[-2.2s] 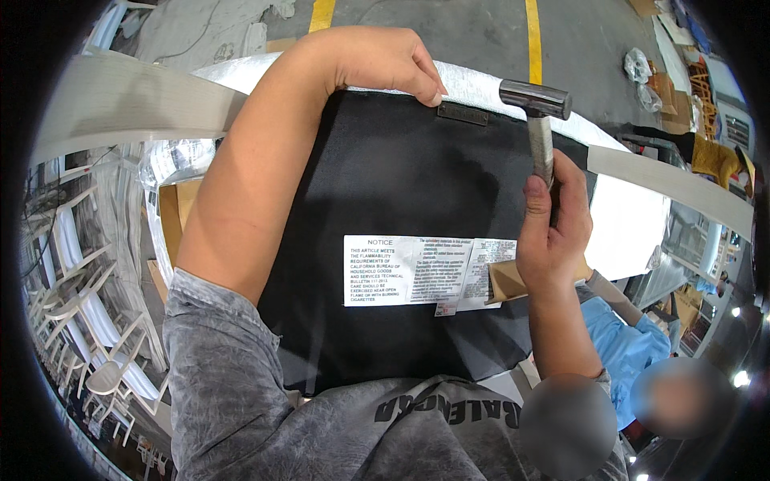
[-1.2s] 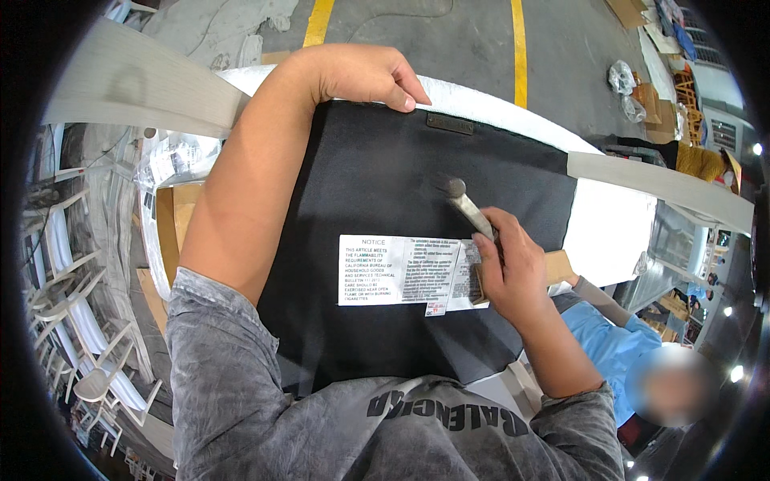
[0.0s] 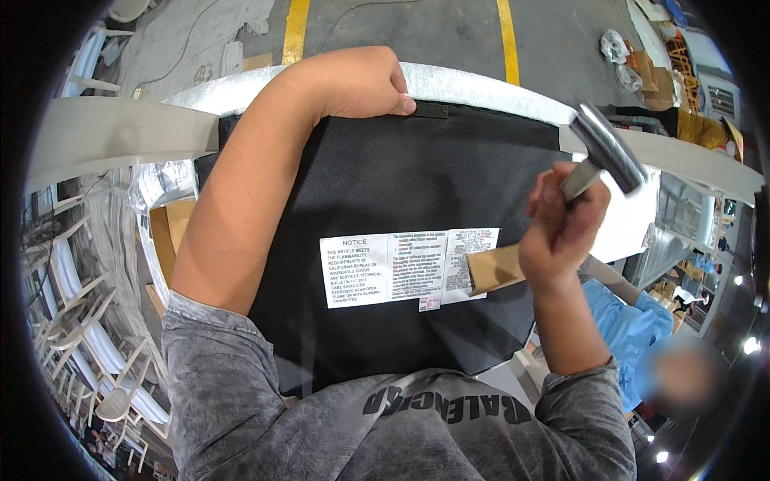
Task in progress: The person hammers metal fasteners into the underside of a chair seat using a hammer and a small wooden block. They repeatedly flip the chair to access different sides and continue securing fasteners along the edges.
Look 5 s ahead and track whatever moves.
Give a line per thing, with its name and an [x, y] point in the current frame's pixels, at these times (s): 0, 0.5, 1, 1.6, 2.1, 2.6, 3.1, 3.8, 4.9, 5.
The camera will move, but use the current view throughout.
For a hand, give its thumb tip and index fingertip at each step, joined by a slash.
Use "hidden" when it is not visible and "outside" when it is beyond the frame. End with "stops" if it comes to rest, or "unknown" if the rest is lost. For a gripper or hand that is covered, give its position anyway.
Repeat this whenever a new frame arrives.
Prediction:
metal-headed hammer: [582, 177] [441, 128] [516, 139] [546, 183] [483, 379] [381, 370] [227, 258] [220, 255] hidden hidden
small wooden block: [508, 266] [508, 266] [508, 266] [508, 266] [480, 326] [202, 352] [182, 246] [190, 250] hidden hidden
small dark metal plates in plastic wrap: hidden hidden hidden hidden hidden [149, 207] [149, 207] [162, 188] hidden hidden
left hand: [403, 106]/[393, 100] [377, 99]/[375, 90] [376, 107]/[372, 95] [489, 153]/[475, 135] [454, 352]/[437, 329] [216, 369]/[204, 353] [182, 271]/[170, 263] [176, 196]/[171, 191] [434, 425]/[428, 422] [430, 433]/[428, 427]
right hand: [515, 181]/[528, 159] [465, 161]/[474, 140] [505, 173]/[516, 151] [541, 242]/[530, 222] [479, 422]/[482, 416] [384, 403]/[388, 393] [210, 293]/[214, 280] [308, 349]/[314, 343] [402, 414]/[400, 409] [399, 424]/[398, 419]

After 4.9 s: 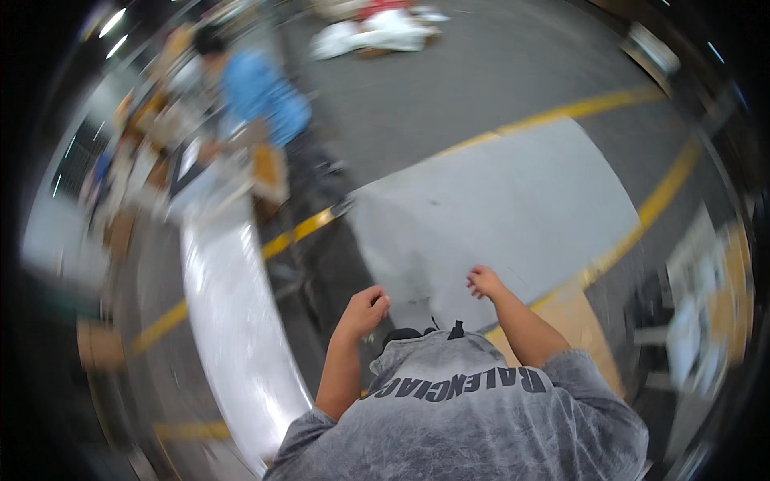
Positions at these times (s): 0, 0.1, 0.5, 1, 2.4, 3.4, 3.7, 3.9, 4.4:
cane-back armchair with pale blue seat: hidden hidden [689, 339] [689, 339] [680, 333] [670, 318] [696, 304] hidden hidden
left hand: [382, 298]/[381, 307] [422, 275]/[415, 282] [528, 224]/[521, 225] [645, 309]/[640, 304] [675, 362]/[670, 365] [593, 442]/[594, 438] [669, 461]/outside unknown
right hand: [466, 277]/[464, 278] [485, 272]/[482, 272] [548, 353]/[541, 355] [499, 391]/[498, 393] [694, 344]/[689, 349] [683, 296]/[681, 293] [751, 277]/[748, 271] unknown

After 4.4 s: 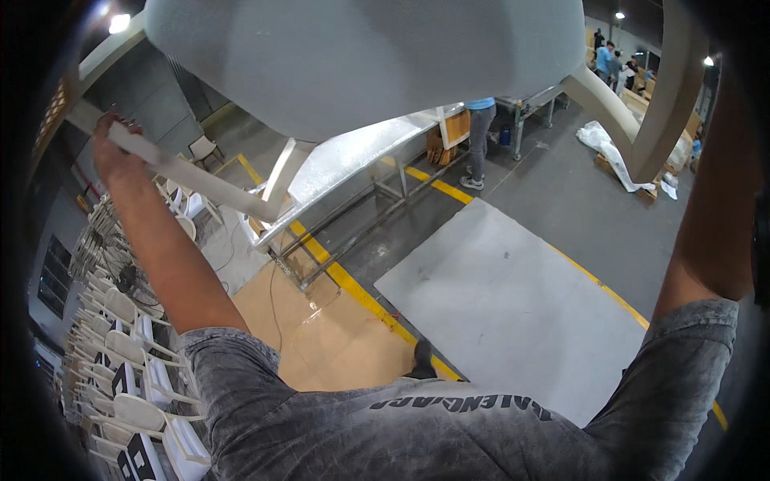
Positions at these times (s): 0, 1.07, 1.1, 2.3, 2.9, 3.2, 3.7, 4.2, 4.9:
metal-headed hammer: hidden hidden hidden hidden [253, 246] [253, 246] [253, 246] [253, 246] [265, 219]
cane-back armchair with pale blue seat: [373, 60] [334, 102] [336, 102] [347, 115] [339, 122] [352, 125] [341, 133] [341, 154] [344, 142]
left hand: [114, 107]/[116, 113] [252, 127]/[245, 135] [251, 126]/[241, 136] [320, 192]/[307, 202] [365, 198]/[367, 206] [306, 137]/[295, 144] [303, 142]/[299, 148] [298, 197]/[296, 200] [266, 211]/[270, 219]
right hand: outside [359, 67]/[357, 62] [358, 69]/[356, 64] [344, 56]/[343, 57] [367, 82]/[363, 82] [386, 99]/[383, 98] [383, 111]/[381, 112] [390, 121]/[397, 122] [375, 129]/[380, 134]

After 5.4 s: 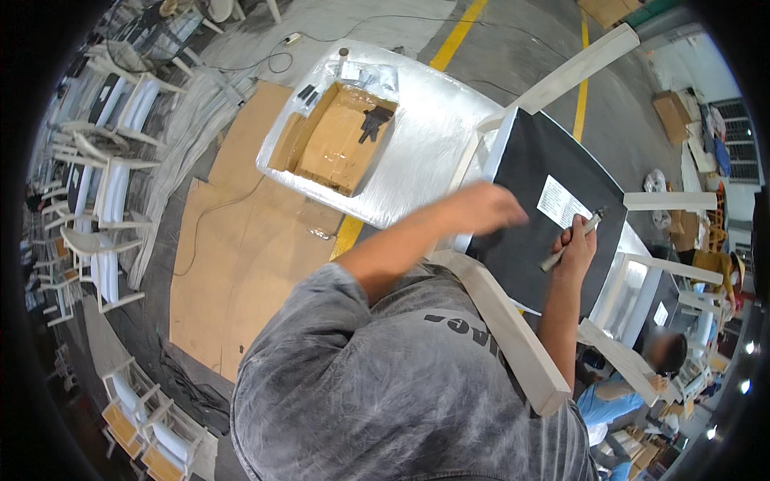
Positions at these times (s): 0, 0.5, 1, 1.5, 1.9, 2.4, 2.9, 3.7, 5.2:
metal-headed hammer: [576, 237] [565, 248] [547, 234] [541, 214] [541, 227] [541, 227] [541, 227] [541, 227] hidden
small wooden block: [286, 143] [270, 131] [253, 131] [349, 91] [653, 161] [602, 161] [604, 165] [596, 163] [604, 162]
left hand: [492, 198]/[495, 197] [277, 121]/[262, 129] [260, 141]/[245, 136] [312, 116]/[326, 71] [627, 132]/[633, 109] [583, 155]/[579, 147] [591, 167]/[586, 152] [595, 161]/[583, 141] [355, 129]/[344, 126]
right hand: [569, 208]/[566, 208] [557, 248]/[567, 245] [537, 237]/[547, 232] [537, 225]/[543, 219] [541, 261]/[541, 259] [551, 257]/[549, 254] [539, 261]/[539, 254] [556, 287]/[557, 289] [553, 316]/[540, 332]

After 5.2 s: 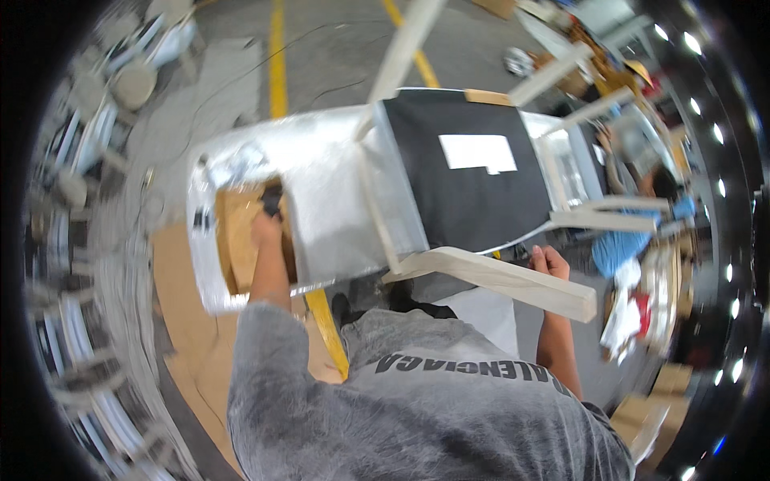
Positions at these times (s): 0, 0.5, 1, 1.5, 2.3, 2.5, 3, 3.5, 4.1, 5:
left hand: [280, 212]/[269, 215] [392, 182]/[388, 181] [340, 231]/[336, 230] [275, 277]/[273, 274] [282, 271]/[275, 266] [280, 272]/[270, 255] [281, 268]/[276, 261] [288, 260]/[280, 256] [273, 253]/[271, 252] [283, 231]/[271, 234]
right hand: [536, 245]/[535, 263] [534, 255]/[528, 270] [534, 245]/[531, 262] [518, 281]/[516, 292] [504, 293]/[499, 305] [499, 291]/[494, 303] [496, 292]/[491, 303] [507, 285]/[504, 294] [500, 290]/[498, 302] [504, 296]/[498, 307]

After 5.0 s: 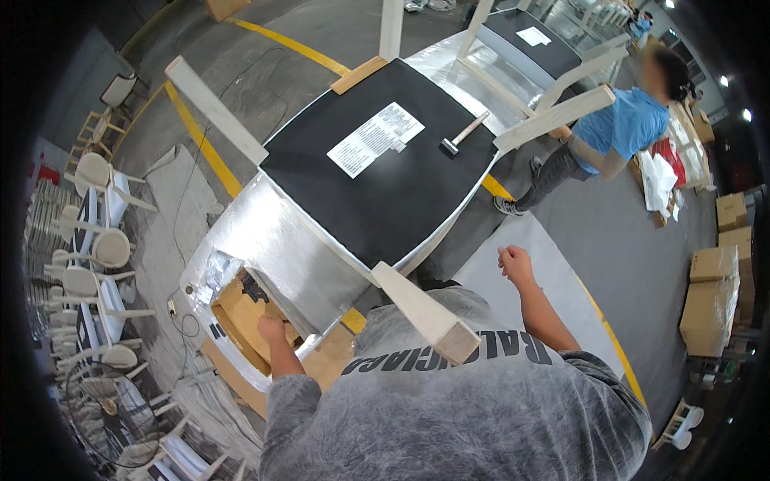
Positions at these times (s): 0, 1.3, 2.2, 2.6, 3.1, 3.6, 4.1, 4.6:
small dark metal plates in plastic wrap: [217, 331] [217, 331] [218, 332] [218, 338] [189, 336] [213, 349] [229, 333] [222, 340]
left hand: [274, 305]/[268, 312] [236, 355]/[233, 359] [224, 328]/[221, 333] [215, 335]/[217, 339] [190, 336]/[193, 336] [211, 350]/[214, 345] [233, 329]/[233, 330] [251, 288]/[246, 296]
right hand: [499, 245]/[500, 258] [471, 159]/[475, 174] [497, 223]/[503, 236] [500, 232]/[504, 246] [494, 199]/[499, 214] [512, 209]/[517, 223] [520, 242]/[524, 257] [522, 238]/[518, 241]

